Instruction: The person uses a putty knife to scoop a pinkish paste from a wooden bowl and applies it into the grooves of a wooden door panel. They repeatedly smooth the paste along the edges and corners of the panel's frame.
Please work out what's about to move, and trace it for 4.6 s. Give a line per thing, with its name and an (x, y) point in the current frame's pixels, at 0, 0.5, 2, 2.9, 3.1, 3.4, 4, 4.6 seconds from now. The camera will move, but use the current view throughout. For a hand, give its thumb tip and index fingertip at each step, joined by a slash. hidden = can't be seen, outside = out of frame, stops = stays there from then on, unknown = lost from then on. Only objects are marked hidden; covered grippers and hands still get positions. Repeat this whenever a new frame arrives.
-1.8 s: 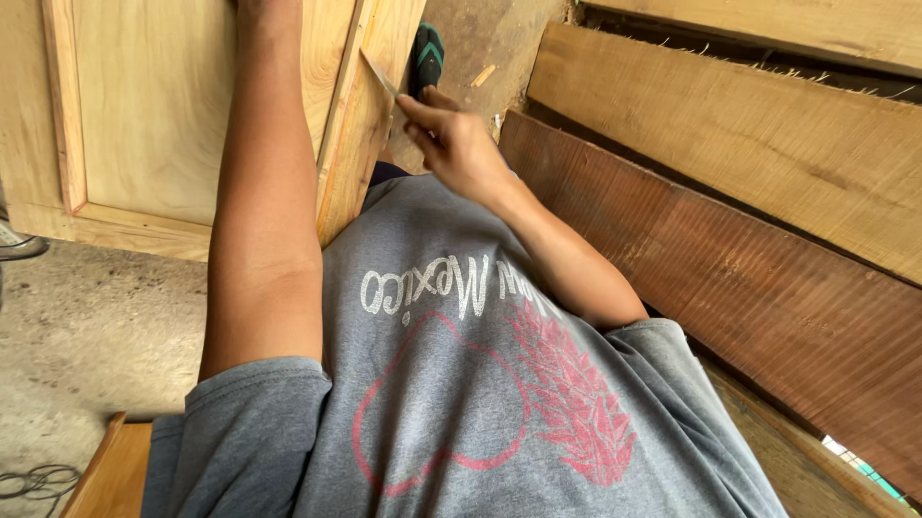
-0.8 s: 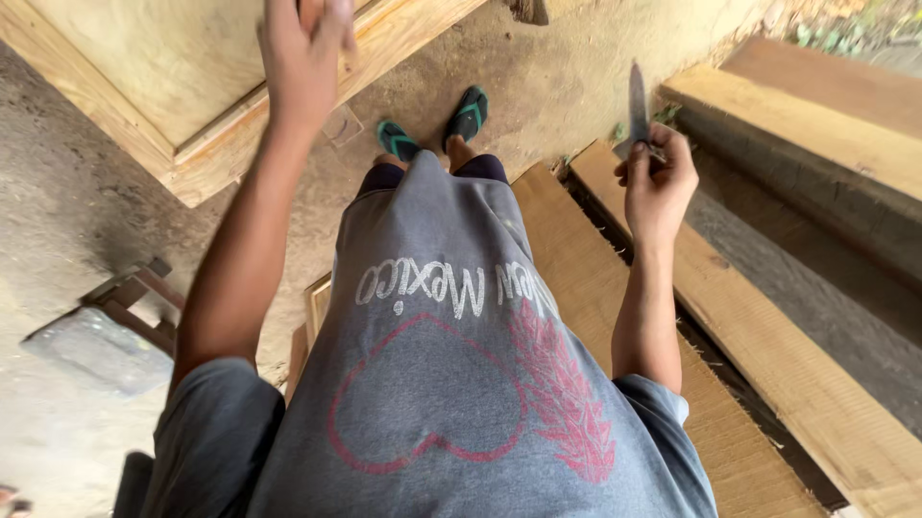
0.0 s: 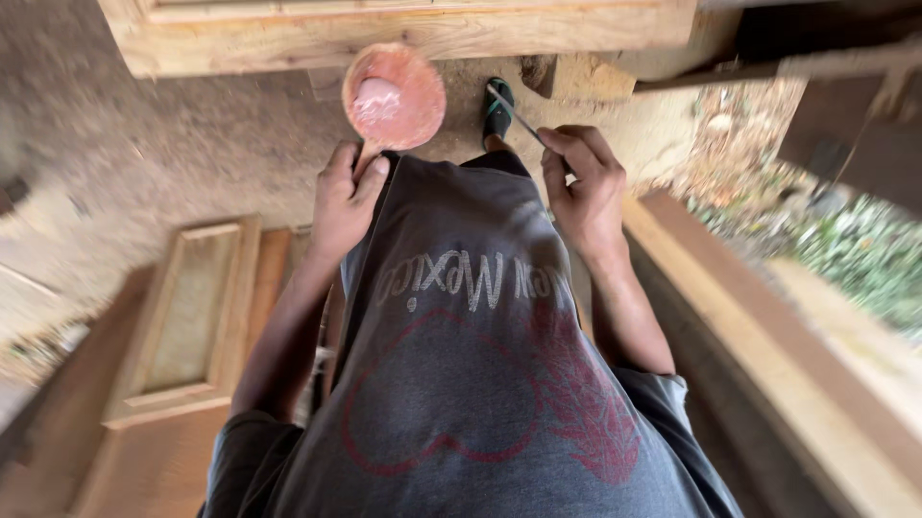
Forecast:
putty knife with black handle: (530, 131) (541, 94) (558, 30) (572, 16) (561, 32) (563, 21) (570, 25) (609, 84)
round wooden bowl with handle, holding pink paste: (393, 98) (479, 77) (431, 102) (413, 115) (409, 115) (420, 109) (455, 73) (364, 46)
left hand: (380, 154)/(368, 159) (472, 152)/(453, 156) (440, 157)/(426, 160) (420, 165)/(407, 168) (421, 166)/(409, 168) (428, 161)/(414, 163) (462, 128)/(445, 133) (362, 114)/(359, 121)
right hand: (553, 150)/(545, 132) (578, 118)/(565, 100) (581, 44)/(565, 34) (604, 29)/(576, 22) (590, 33)/(566, 27) (598, 27)/(561, 15) (594, 44)/(567, 21) (618, 111)/(623, 85)

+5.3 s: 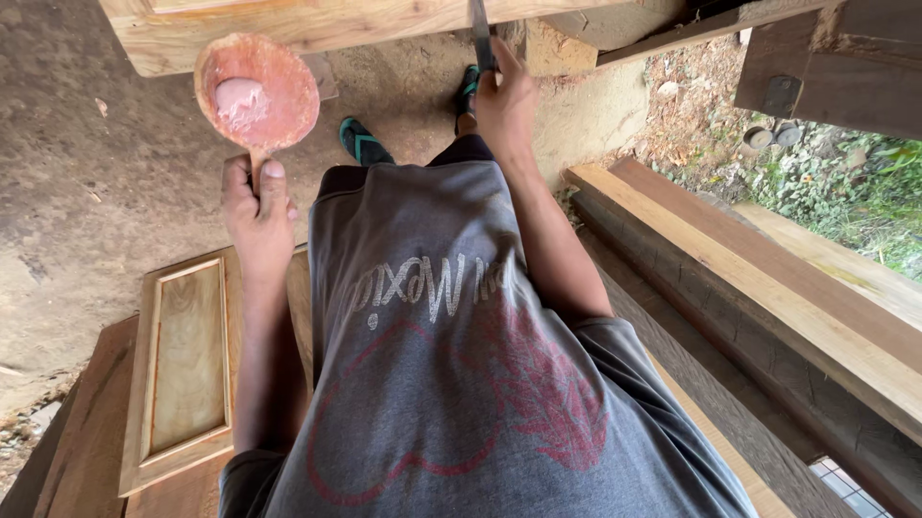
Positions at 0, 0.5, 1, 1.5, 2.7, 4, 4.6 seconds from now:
putty knife with black handle: (483, 40) (457, 48) (628, 38) outside outside outside outside
round wooden bowl with handle, holding pink paste: (258, 94) (209, 93) (91, 94) (99, 70) outside outside outside
left hand: (272, 162)/(271, 165) (233, 165)/(234, 172) (169, 161)/(169, 166) (167, 130)/(189, 151) (162, 51)/(191, 71) outside outside
right hand: (509, 74)/(510, 41) (485, 91)/(483, 49) (595, 59)/(608, 76) outside outside outside outside

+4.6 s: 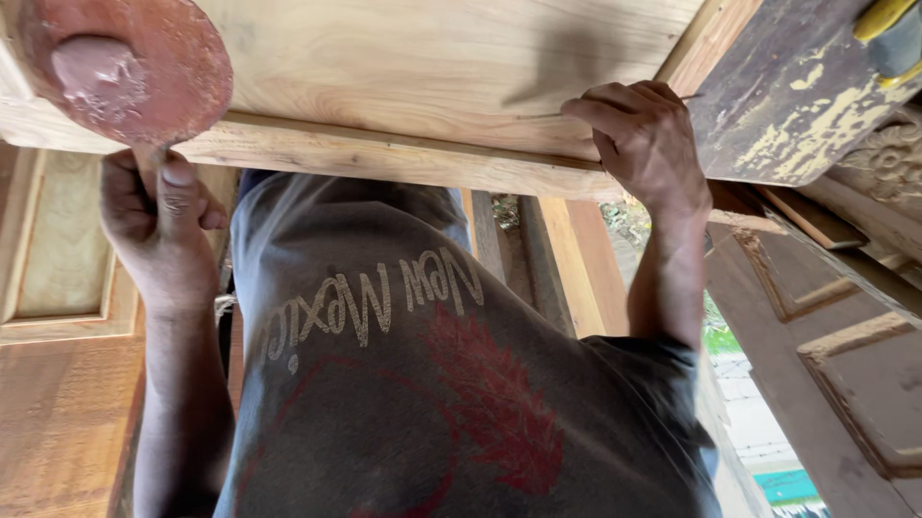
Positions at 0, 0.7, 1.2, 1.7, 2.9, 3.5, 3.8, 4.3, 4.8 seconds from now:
putty knife with black handle: (591, 109) (618, 111) (384, 105) (271, 100) (221, 88) (257, 85) (276, 96) (331, 108) (327, 109)
round wooden bowl with handle, holding pink paste: (127, 60) (130, 91) (212, 91) (209, 94) (18, 181) outside outside (87, 72) (94, 84)
left hand: (176, 165)/(170, 167) (171, 179)/(179, 180) (218, 167)/(218, 174) (226, 170)/(219, 166) (84, 211)/(85, 192) (24, 209)/(33, 189) (29, 213)/(40, 192) (117, 149)/(104, 150) (138, 156)/(119, 167)
right hand: (598, 108)/(578, 112) (617, 99)/(603, 111) (408, 112)/(388, 99) (314, 112)/(277, 98) (252, 93)/(216, 82) (261, 87)/(243, 78) (291, 102)/(269, 94) (338, 116)/(326, 109) (333, 122)/(319, 118)

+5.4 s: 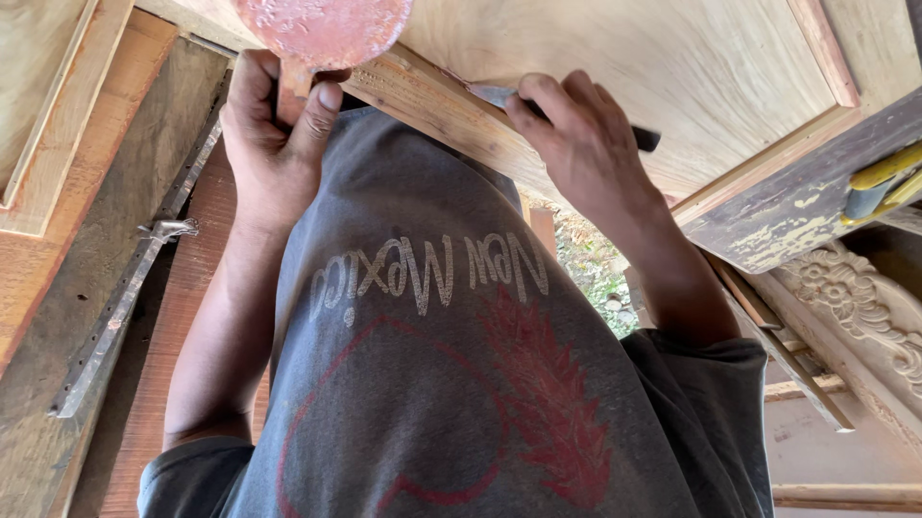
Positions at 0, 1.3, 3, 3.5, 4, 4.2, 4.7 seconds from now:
putty knife with black handle: (533, 108) (500, 76) hidden (801, 31) (686, 84) (598, 81) (549, 23)
round wooden bowl with handle, holding pink paste: (320, 11) (285, 31) (379, 28) (318, 37) outside outside (249, 7)
left hand: (336, 88)/(310, 74) (304, 97)/(279, 73) (366, 82)/(334, 70) (367, 119)/(353, 106) outside outside (307, 118)/(309, 111)
right hand: (539, 117)/(516, 105) (499, 90)/(487, 80) unknown

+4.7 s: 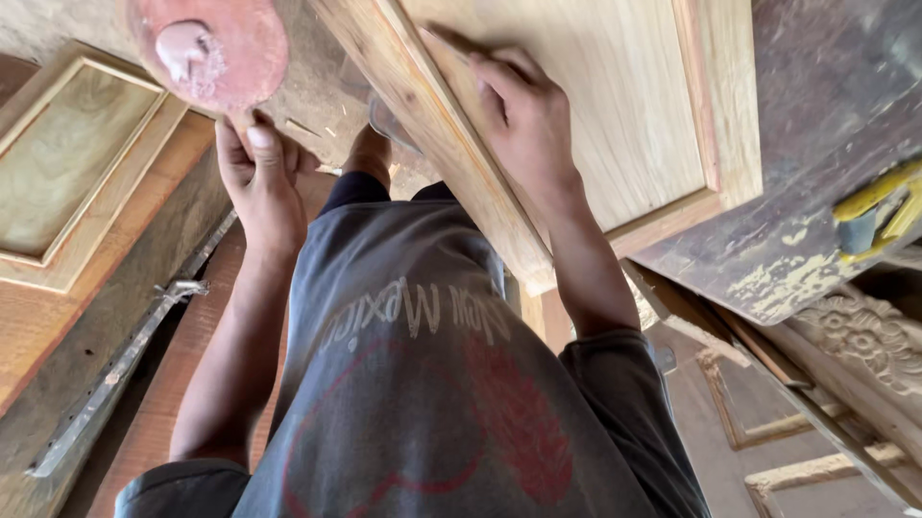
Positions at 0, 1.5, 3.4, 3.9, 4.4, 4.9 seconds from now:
putty knife with black handle: (473, 55) (481, 61) (506, 51) (501, 60) (497, 68) (474, 157)
round wooden bowl with handle, holding pink paste: (210, 43) (279, 92) (269, 82) (267, 91) (304, 94) (416, 107)
left hand: (257, 134)/(267, 134) (305, 175)/(311, 176) (297, 167)/(300, 165) (295, 172)/(298, 175) (316, 175)/(320, 168) (396, 186)/(398, 178)
right hand: (484, 77)/(475, 59) (481, 77)/(475, 72) (551, 44)/(495, 56) unknown

